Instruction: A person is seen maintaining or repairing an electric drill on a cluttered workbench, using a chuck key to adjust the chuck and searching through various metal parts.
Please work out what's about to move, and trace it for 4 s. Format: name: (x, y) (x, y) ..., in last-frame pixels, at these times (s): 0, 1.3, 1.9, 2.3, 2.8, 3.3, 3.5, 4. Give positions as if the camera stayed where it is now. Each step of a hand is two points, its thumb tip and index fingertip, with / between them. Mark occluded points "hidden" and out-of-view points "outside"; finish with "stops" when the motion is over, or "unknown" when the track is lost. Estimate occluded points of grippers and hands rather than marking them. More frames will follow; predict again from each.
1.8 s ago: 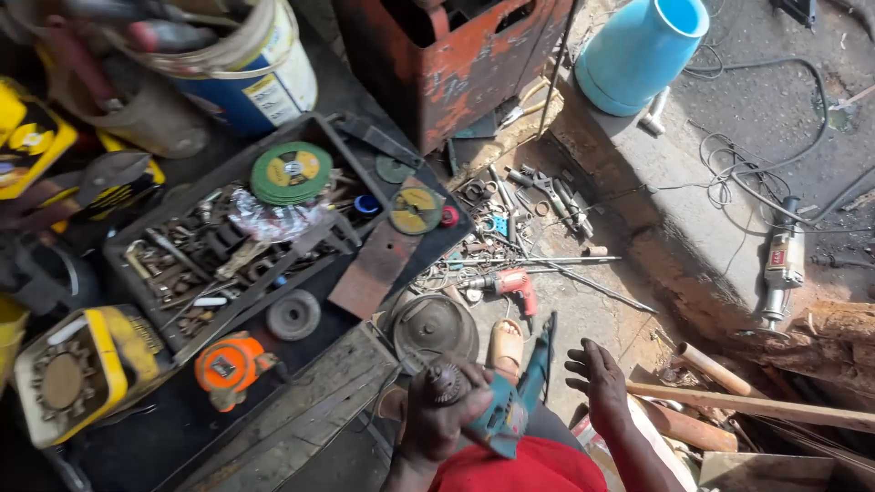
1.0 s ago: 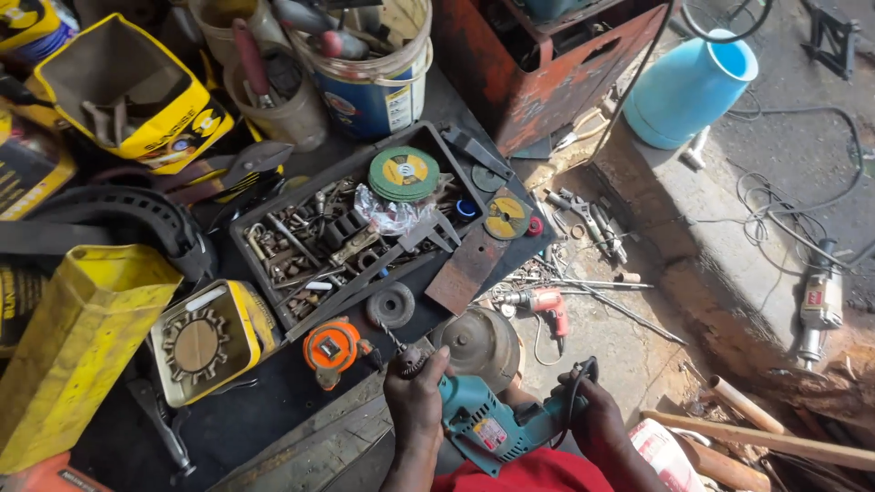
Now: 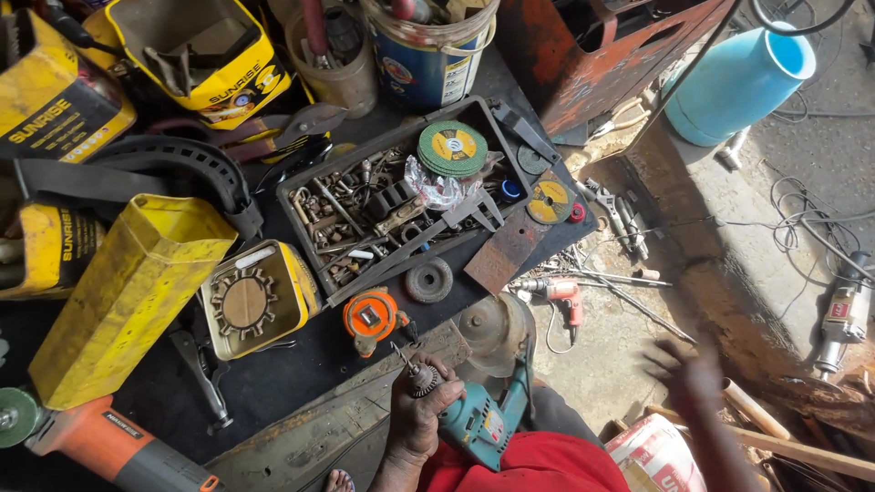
teal electric drill: (476, 418) (529, 400) (521, 397) (523, 382) (481, 309) (386, 287) (378, 282) (355, 272)
left hand: (458, 386)/(443, 378) (411, 364)/(391, 350) (395, 334)/(365, 315) (382, 335)/(355, 315) (389, 331)/(355, 318) (382, 331)/(349, 315) (373, 331)/(347, 306) (405, 357)/(344, 331)
right hand: (702, 332)/(660, 336) (513, 433)/(531, 375) (506, 426)/(525, 371) (505, 414)/(528, 355) (460, 342)/(484, 274) (363, 314)/(398, 248) (348, 308)/(390, 247) (324, 292)/(365, 236)

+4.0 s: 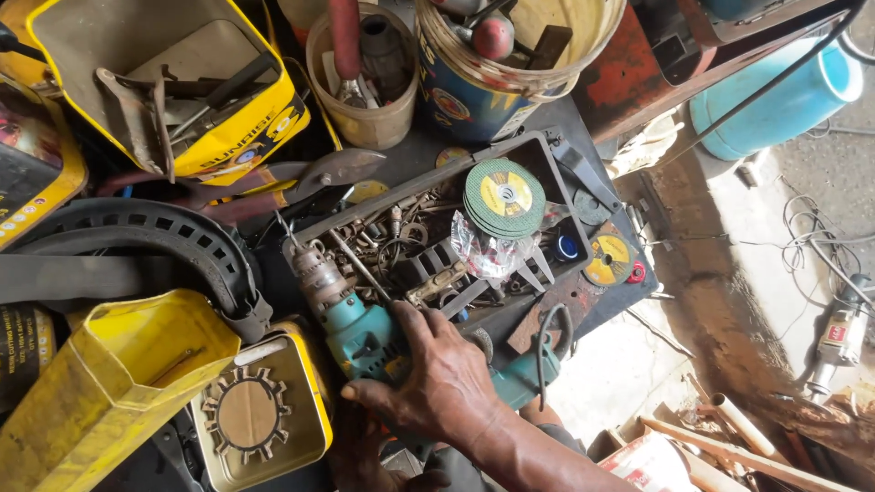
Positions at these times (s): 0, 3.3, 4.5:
teal electric drill: (380, 348) (408, 368) (450, 408)
left hand: (436, 444)/(364, 413) (452, 445)/(353, 396) (432, 347)/(370, 323)
right hand: (349, 392)/(393, 305) (606, 274)/(595, 252) (574, 351)/(598, 328)

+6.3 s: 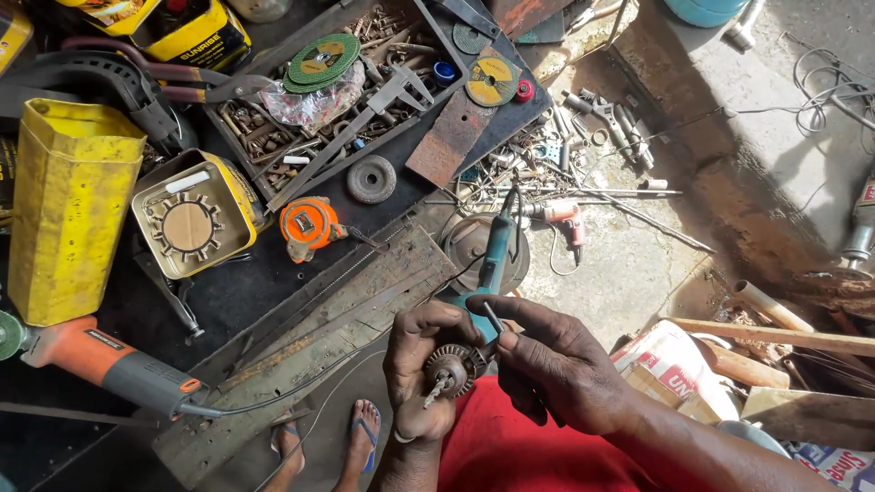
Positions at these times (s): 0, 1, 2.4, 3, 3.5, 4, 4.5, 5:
teal electric drill: (468, 335) (371, 282) (509, 255) (510, 288) (513, 305) (507, 319) (485, 321) (490, 324)
metal chuck key: (494, 320) (409, 276) (528, 213) (502, 209) (502, 219) (487, 230) (470, 229) (492, 207)
left hand: (423, 386)/(454, 325) (395, 281)/(384, 287) (497, 209)/(503, 215) (466, 191)/(468, 224) (462, 200)/(494, 214) (459, 217)/(498, 230) (445, 222)/(472, 228) (455, 218)/(478, 242)
right hand: (501, 334)/(465, 303) (424, 214)/(406, 198) (553, 200)/(514, 187) (509, 226)/(486, 224) (515, 209)/(512, 244) (492, 221)/(486, 178) (479, 235)/(495, 240) (471, 227)/(478, 233)

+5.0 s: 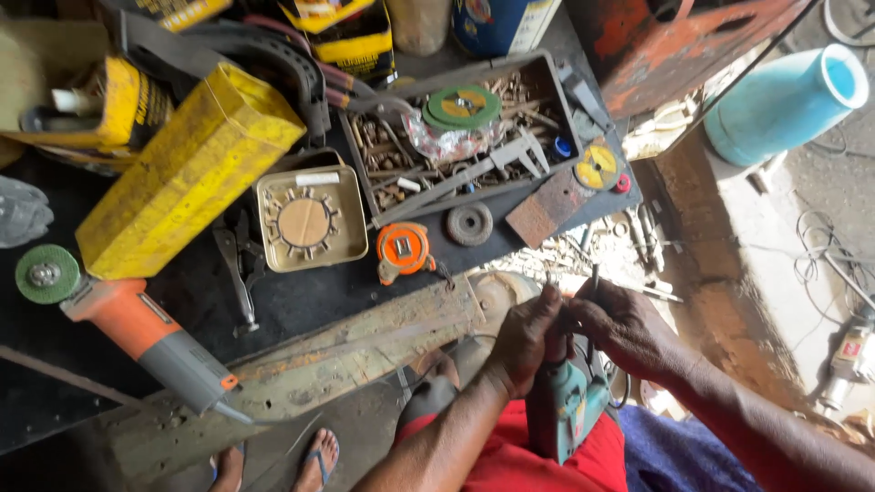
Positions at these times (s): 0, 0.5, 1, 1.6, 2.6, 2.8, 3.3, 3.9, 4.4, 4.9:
teal electric drill: (565, 400) (559, 395) (550, 391) (545, 389) (560, 391) (559, 390) (562, 388) (569, 396) (562, 377) (553, 383)
metal chuck key: (591, 287) hidden hidden (547, 299) (557, 303) (556, 301) (558, 296) (573, 296) (560, 281) (553, 287)
left hand: (556, 288)/(570, 317) (553, 283)/(563, 325) (547, 289)/(555, 326) (511, 287)/(541, 310) (537, 273)/(561, 302) (531, 276)/(557, 307) (531, 270)/(557, 296) (564, 304)/(561, 315) (551, 298)/(549, 309) (536, 295)/(531, 308)
right hand: (567, 300)/(566, 306) (565, 252)/(559, 254) (558, 259)/(551, 248) (623, 309)/(594, 297) (551, 299)/(559, 340) (561, 296)/(569, 335) (558, 290)/(564, 327) (570, 307)/(567, 308) (582, 277)/(584, 247) (546, 309)/(540, 291)

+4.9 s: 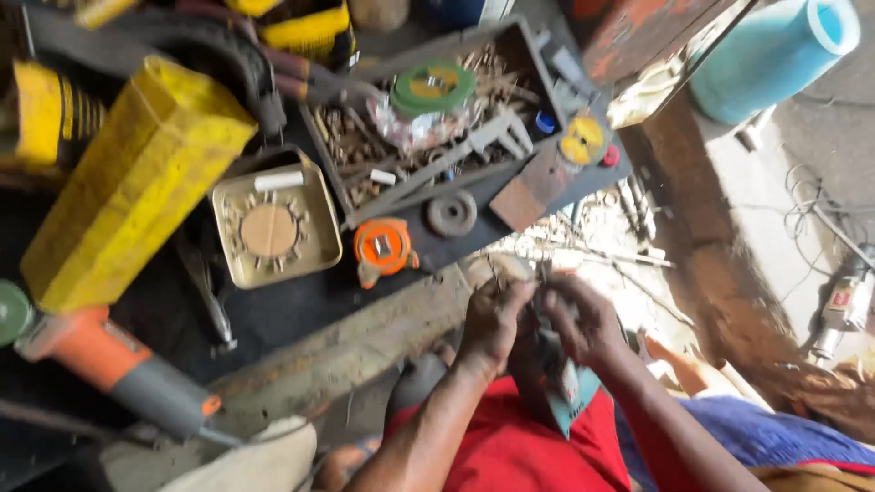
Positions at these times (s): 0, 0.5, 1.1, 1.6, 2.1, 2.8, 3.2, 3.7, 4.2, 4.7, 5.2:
teal electric drill: (552, 376) (563, 393) (569, 380) (578, 381) (564, 388) (558, 398) (566, 383) (571, 381) (582, 387) (572, 390) (571, 387)
metal chuck key: (545, 277) (559, 293) (582, 305) (599, 293) hidden hidden (565, 299) (573, 304) (585, 314) (570, 304) (573, 315)
left hand: (529, 285)/(525, 299) (564, 298)/(562, 324) (540, 279)/(575, 312) (559, 276)/(580, 307) (535, 265)/(555, 297) (532, 273)/(553, 288) (523, 274)/(543, 300) (542, 295)/(563, 308) (565, 290)/(575, 315) (536, 284)/(560, 302) (544, 291)/(568, 310)
right hand: (540, 301)/(533, 282) (566, 313)/(555, 306) (576, 323)/(588, 342) (580, 326)/(585, 334) (560, 254)/(556, 284) (581, 285)/(555, 302) (585, 276)/(564, 279) (577, 315)/(562, 288) (600, 302)/(585, 280) (572, 323)/(555, 299) (580, 339)/(582, 327)

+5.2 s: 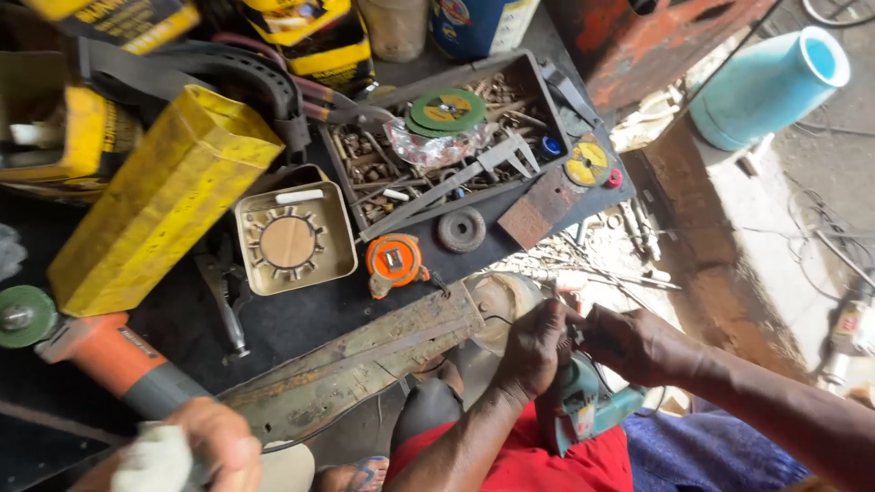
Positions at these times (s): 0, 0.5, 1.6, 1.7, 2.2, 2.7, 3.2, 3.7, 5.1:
teal electric drill: (578, 399) (569, 389) (567, 385) (568, 384) (563, 382) (572, 379) (575, 378) (564, 385) (578, 383)
metal chuck key: (580, 328) (574, 319) (564, 323) (567, 325) (576, 328) (561, 321) (563, 299) (550, 301) (564, 284)
left hand: (551, 303)/(574, 323) (532, 299)/(559, 318) (529, 300)/(558, 316) (532, 301)/(561, 317) (529, 297)/(561, 314) (526, 296)/(562, 312) (533, 293)/(561, 312) (518, 293)/(549, 309) (555, 291)/(565, 315)
right hand: (587, 352)/(589, 340) (564, 325)/(560, 325) (571, 317)/(558, 311) (573, 316)/(558, 307) (577, 312)/(564, 299) (571, 310)/(564, 301) (556, 297)/(560, 291) (562, 313)/(545, 302) (582, 265)/(568, 250)

